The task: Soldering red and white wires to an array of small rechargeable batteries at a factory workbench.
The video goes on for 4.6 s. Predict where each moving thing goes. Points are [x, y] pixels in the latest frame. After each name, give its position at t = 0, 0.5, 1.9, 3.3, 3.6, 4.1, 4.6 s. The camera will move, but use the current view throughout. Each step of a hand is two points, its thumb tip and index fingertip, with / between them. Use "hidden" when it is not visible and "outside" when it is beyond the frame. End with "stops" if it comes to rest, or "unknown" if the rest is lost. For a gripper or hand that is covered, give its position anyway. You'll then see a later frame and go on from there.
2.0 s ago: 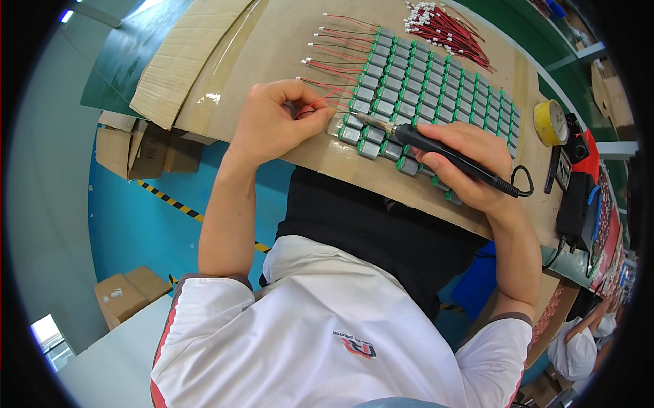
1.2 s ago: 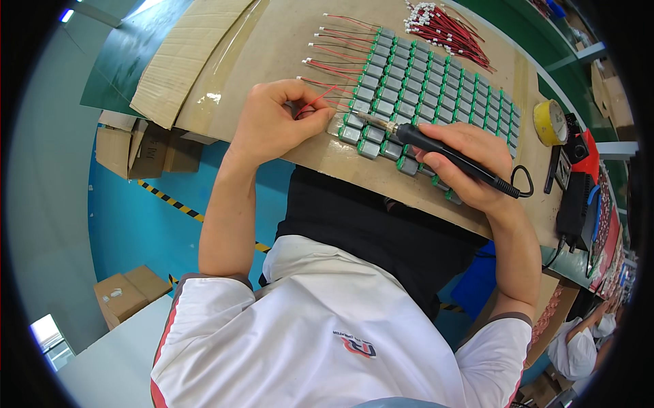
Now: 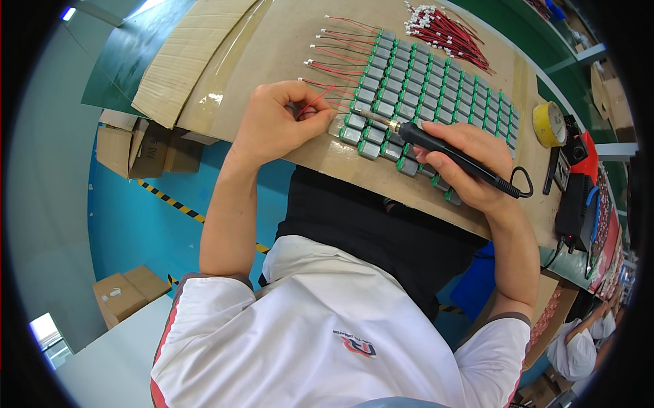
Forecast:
black soldering iron: [436, 147] [437, 146] [434, 156] [433, 155] [432, 153] [438, 150] [495, 107]
red and black wire lead with white plug: [319, 106] [319, 106] [313, 117] [313, 117] [314, 118] [316, 118] [333, 114]
right hand: [427, 159]/[425, 123] [427, 158]/[425, 123] [427, 166]/[422, 137] [425, 168]/[422, 136] [425, 165]/[422, 133] [433, 162]/[424, 127] [488, 116]/[491, 87]

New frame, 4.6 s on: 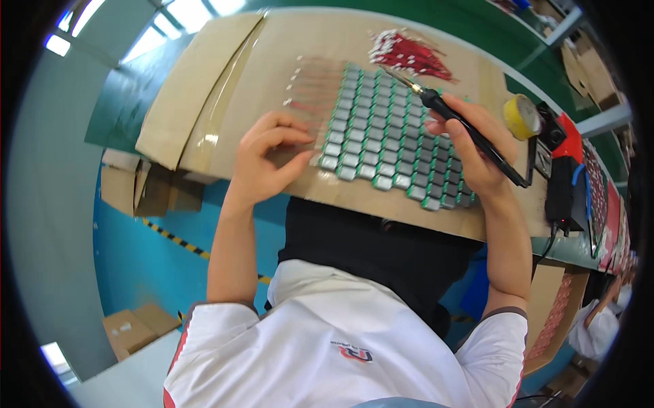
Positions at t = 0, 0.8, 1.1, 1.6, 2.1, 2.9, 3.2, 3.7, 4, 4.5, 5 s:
black soldering iron: [451, 115] [496, 94] [490, 95] [490, 97] [461, 116] [438, 139] [421, 155] [403, 174] [399, 175] stops
red and black wire lead with white plug: hidden hidden hidden [369, 34] [401, 139] [375, 154] [295, 152] stops
left hand: [305, 153]/[307, 140] [363, 63]/[360, 59] [358, 54]/[366, 47] [343, 39]/[353, 28] [380, 154]/[385, 130] [379, 161]/[380, 149] [300, 155]/[296, 155] stops
right hand: [446, 124]/[444, 97] [480, 89]/[485, 66] [474, 89]/[478, 68] [474, 92]/[474, 68] [428, 125]/[431, 100] [408, 158]/[409, 135] [409, 174]/[404, 130] [395, 183]/[387, 158] [393, 186]/[385, 160] stops

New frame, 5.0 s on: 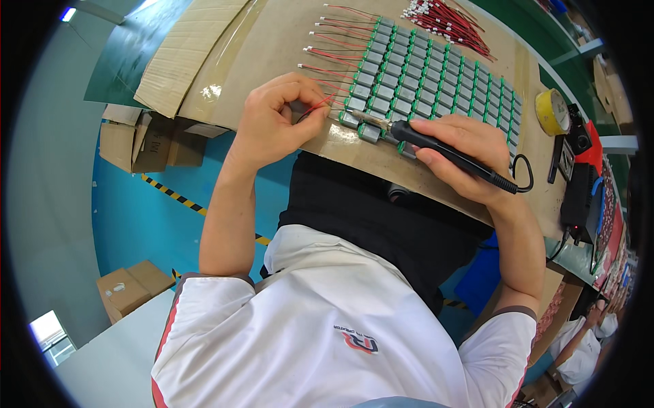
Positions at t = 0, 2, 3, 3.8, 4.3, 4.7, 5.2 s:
red and black wire lead with white plug: [316, 106] [316, 106] [311, 120] stops

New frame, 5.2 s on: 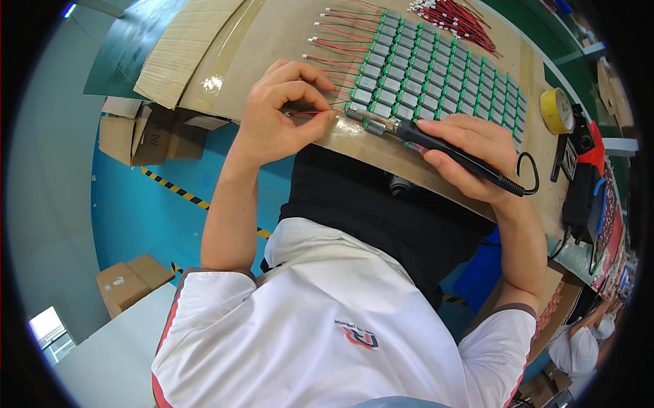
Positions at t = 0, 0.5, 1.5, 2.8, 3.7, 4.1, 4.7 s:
black soldering iron: [434, 145] [441, 137] [453, 121] [521, 58] [506, 68] [503, 69] [489, 63]
red and black wire lead with white plug: hidden hidden hidden [447, 35] [445, 59] [446, 52] [379, 10]
left hand: [323, 113]/[320, 111] [322, 113]/[319, 111] [311, 107]/[305, 96] [409, 41]/[403, 34] [451, 74]/[460, 58] [443, 56]/[448, 50] [382, 12]/[377, 10]

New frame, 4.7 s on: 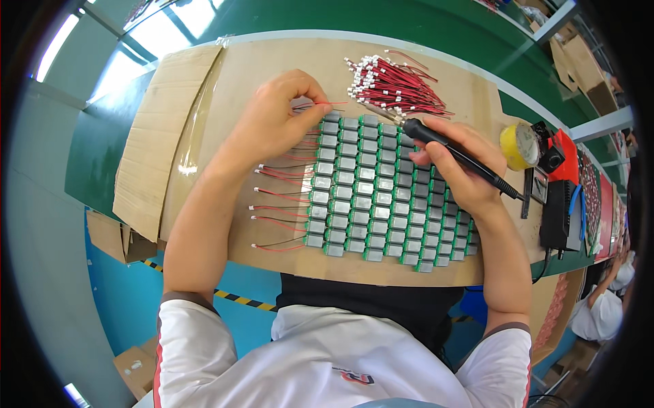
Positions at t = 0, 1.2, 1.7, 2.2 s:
black soldering iron: [439, 144] [419, 147] stops
right hand: [429, 148]/[426, 119] [409, 156]/[407, 128] stops

